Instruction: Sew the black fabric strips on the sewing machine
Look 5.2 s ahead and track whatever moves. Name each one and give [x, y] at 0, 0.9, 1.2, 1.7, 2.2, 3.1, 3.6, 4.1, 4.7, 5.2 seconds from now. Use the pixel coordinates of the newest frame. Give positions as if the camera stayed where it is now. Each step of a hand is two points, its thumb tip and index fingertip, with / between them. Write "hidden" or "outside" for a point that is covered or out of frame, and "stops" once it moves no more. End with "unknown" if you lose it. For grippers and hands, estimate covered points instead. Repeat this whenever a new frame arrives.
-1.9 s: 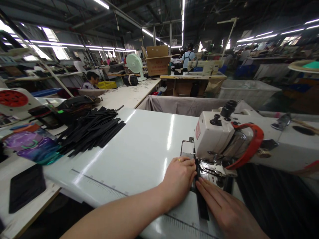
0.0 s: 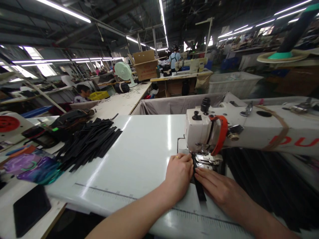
black fabric strip: [198, 181] [195, 167] [195, 160] [195, 161] [195, 161] [195, 162] [195, 192] [197, 192] [201, 192] [197, 174]
left hand: [194, 166]/[194, 168] [193, 163]/[195, 166] [194, 164]/[195, 166] [194, 165]/[195, 162] [194, 164]/[195, 162] [191, 163]/[189, 168] [193, 167]/[194, 167] [195, 167]/[195, 168] [195, 166]/[195, 167] [193, 163]/[195, 162]
right hand: [209, 183]/[195, 176] [207, 179]/[197, 175] [205, 174]/[194, 167] [206, 174]/[195, 167] [206, 175]/[195, 168] [206, 175]/[195, 168] [204, 175]/[196, 166] [205, 175]/[197, 166] [207, 175]/[198, 169] [208, 188]/[200, 192]

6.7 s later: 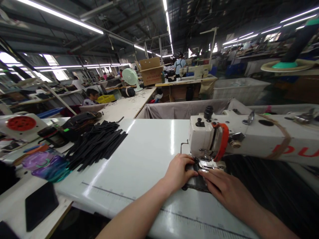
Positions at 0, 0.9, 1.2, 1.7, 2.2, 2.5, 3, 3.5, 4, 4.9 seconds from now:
black fabric strip: [196, 166] [149, 138] [137, 141] stops
black fabric strip: hidden hidden [195, 180] [201, 193] [201, 188] [201, 189] [201, 185] [198, 174] [197, 164] [197, 163]
left hand: [199, 174]/[197, 165] [158, 148]/[160, 147] [199, 173]/[197, 175] [195, 171]/[195, 175] [197, 172]/[197, 176] [198, 172]/[198, 173] [196, 169]/[198, 172] [196, 167]/[198, 168] stops

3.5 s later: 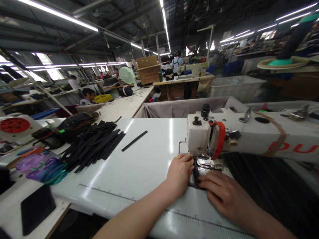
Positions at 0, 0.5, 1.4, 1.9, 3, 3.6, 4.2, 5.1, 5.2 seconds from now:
black fabric strip: [196, 172] [195, 163] [195, 161] [195, 162] [189, 200] [200, 199] [202, 198] [197, 176] [196, 173]
left hand: [194, 165]/[196, 167] [194, 167]/[196, 168] [194, 165]/[196, 166] [195, 165]/[195, 167] [192, 168]/[190, 165] [194, 167]/[196, 174] [194, 166]/[194, 174] [192, 165]/[196, 170] [192, 164]/[196, 170]
right hand: [209, 186]/[199, 187] [209, 177]/[197, 169] [209, 178]/[197, 168] [209, 178]/[197, 168] [204, 185]/[193, 177] [213, 188]/[195, 179] [212, 188]/[195, 178] [207, 189]/[200, 193] [207, 188]/[200, 192]

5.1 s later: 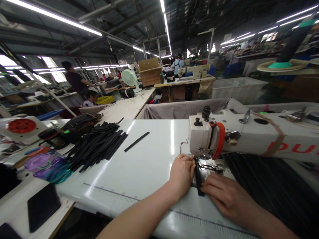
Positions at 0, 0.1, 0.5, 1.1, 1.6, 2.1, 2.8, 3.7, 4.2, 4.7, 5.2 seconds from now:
black fabric strip: [198, 177] [198, 174] [197, 166] [197, 164] [197, 163] [196, 162] [138, 144] stops
black fabric strip: hidden hidden hidden hidden hidden hidden [228, 193] [201, 197] [203, 198] [200, 185] [196, 171]
left hand: [194, 165]/[198, 170] [194, 165]/[198, 170] [195, 166]/[198, 169] [195, 165]/[199, 169] [196, 164]/[200, 170] [199, 167]/[195, 161] [176, 152]/[177, 154] [197, 169]/[196, 174] [197, 167]/[196, 175] stops
right hand: [209, 189]/[201, 193] [209, 188]/[201, 192] [211, 180]/[199, 176] [211, 179]/[198, 172] [210, 179]/[198, 171] [213, 178]/[201, 172] [218, 177]/[216, 177] [211, 190]/[196, 181] [209, 187]/[196, 179] [212, 184]/[198, 180] [209, 183]/[199, 183]

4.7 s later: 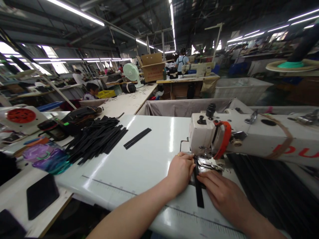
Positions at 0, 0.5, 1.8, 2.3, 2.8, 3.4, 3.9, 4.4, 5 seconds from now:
black fabric strip: [198, 183] [196, 169] [196, 163] [178, 148] [195, 185] [198, 189] [199, 187] [199, 186] [199, 184]
left hand: [195, 164]/[195, 170] [195, 165]/[196, 171] [192, 161]/[195, 161] [182, 150]/[181, 151] [195, 171]/[192, 170] [196, 172]/[194, 175] [196, 169]/[196, 172] unknown
right hand: [211, 183]/[197, 179] [208, 182]/[198, 181] [208, 179]/[198, 171] [206, 182]/[197, 177] [201, 185]/[194, 175] [205, 182]/[198, 177] [205, 180]/[197, 174] stops

